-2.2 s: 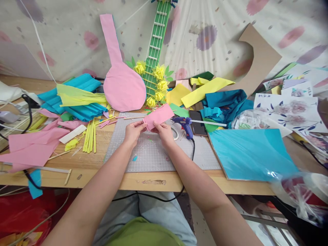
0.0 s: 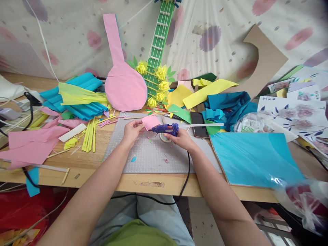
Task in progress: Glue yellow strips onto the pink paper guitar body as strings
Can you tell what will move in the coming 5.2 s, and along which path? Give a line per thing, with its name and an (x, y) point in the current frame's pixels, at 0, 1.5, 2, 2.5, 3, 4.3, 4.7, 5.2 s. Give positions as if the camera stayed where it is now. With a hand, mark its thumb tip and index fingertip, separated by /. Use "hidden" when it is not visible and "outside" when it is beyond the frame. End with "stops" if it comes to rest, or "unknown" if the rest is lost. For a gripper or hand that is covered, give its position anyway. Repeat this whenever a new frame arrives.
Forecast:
small pink paper sheet: (151, 122) (154, 124) (154, 122) (155, 123) (156, 129) (145, 117) (149, 110) (153, 112)
blue hot glue gun: (169, 129) (173, 126) (171, 128) (173, 127) (173, 125) (185, 124) stops
left hand: (148, 123)/(145, 122) (151, 126)/(148, 125) (150, 125)/(147, 124) (151, 126)/(148, 125) (155, 129)/(152, 128) (142, 119)/(140, 119) (143, 120)/(140, 121) (146, 122)/(144, 122)
right hand: (164, 134)/(163, 130) (167, 131)/(167, 131) (165, 134)/(166, 133) (168, 132)/(168, 133) (167, 129)/(168, 130) (174, 138)/(183, 138) (138, 126)/(142, 124) (143, 128)/(145, 127)

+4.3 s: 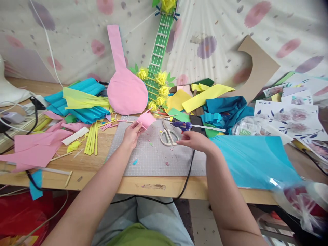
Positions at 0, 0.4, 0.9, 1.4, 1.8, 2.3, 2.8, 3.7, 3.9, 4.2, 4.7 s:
small pink paper sheet: (147, 120) (150, 113) (154, 115) (152, 120) (153, 119) (143, 110) (139, 111) (147, 111) (146, 113) (146, 114) (148, 112)
white-handled scissors: (168, 135) (168, 135) (168, 135) (168, 135) (168, 135) (166, 133) (163, 131) (158, 134) stops
right hand: (175, 140)/(183, 141) (140, 129)/(143, 127) (144, 131)/(146, 131) (149, 124)/(147, 131) (150, 124)/(148, 128) (164, 137)/(172, 134) (161, 135)/(164, 129) (154, 139)/(161, 136) stops

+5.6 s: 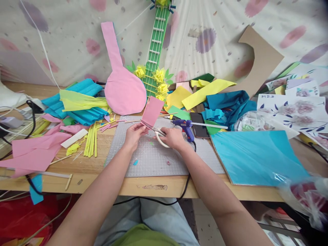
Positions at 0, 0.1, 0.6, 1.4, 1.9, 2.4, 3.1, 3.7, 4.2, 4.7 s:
small pink paper sheet: (152, 111) (156, 109) (159, 120) stops
left hand: (147, 127)/(146, 125) (146, 126)/(145, 125) (143, 123)/(142, 125) (146, 125)/(146, 125) (144, 125)/(143, 123) (145, 125)/(143, 125) (146, 125)/(148, 123) (146, 128)/(150, 128) (147, 127)/(150, 127) (147, 128)/(149, 131)
right hand: (155, 135)/(163, 135) (156, 134)/(163, 134) (160, 138)/(163, 131) (173, 134)/(176, 135) (163, 138)/(165, 135) (159, 135)/(163, 129) (157, 136)/(161, 132) (153, 138)/(160, 134) (157, 135)/(163, 135) (155, 139)/(163, 138)

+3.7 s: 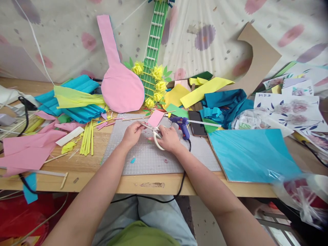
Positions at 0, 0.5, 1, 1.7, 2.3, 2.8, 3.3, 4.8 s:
left hand: (144, 126)/(147, 126) (145, 125)/(147, 125) (145, 126)/(146, 129) (148, 128)/(147, 126) (147, 127)/(147, 128) (148, 127)/(148, 127) (148, 128)/(149, 129) (140, 120)/(138, 121)
right hand: (151, 136)/(158, 132) (154, 134)/(160, 133) (153, 137)/(160, 136) (155, 137)/(161, 135) (155, 137)/(163, 136) (155, 138)/(161, 136) (157, 135)/(164, 135) (162, 133)/(164, 131)

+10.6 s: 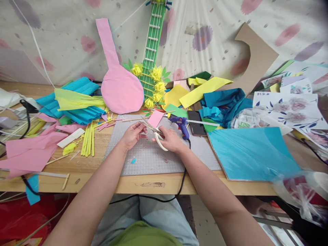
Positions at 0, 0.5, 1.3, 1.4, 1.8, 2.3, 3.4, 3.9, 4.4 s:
thin pink rolled paper stick: (143, 128) (144, 129) (142, 129) (141, 130) (127, 119) (120, 114) hidden (117, 119) hidden
left hand: (145, 125)/(145, 128) (145, 126)/(145, 128) (144, 122)/(144, 128) (141, 121)/(142, 126) (128, 113)/(129, 122) (118, 112)/(125, 118) unknown
right hand: (153, 138)/(159, 135) (153, 139)/(159, 135) (154, 136)/(160, 133) (157, 135)/(163, 132) (159, 132)/(166, 131) (160, 128)/(163, 132) (163, 131)/(164, 130) (161, 134)/(162, 134) (163, 135)/(165, 130)

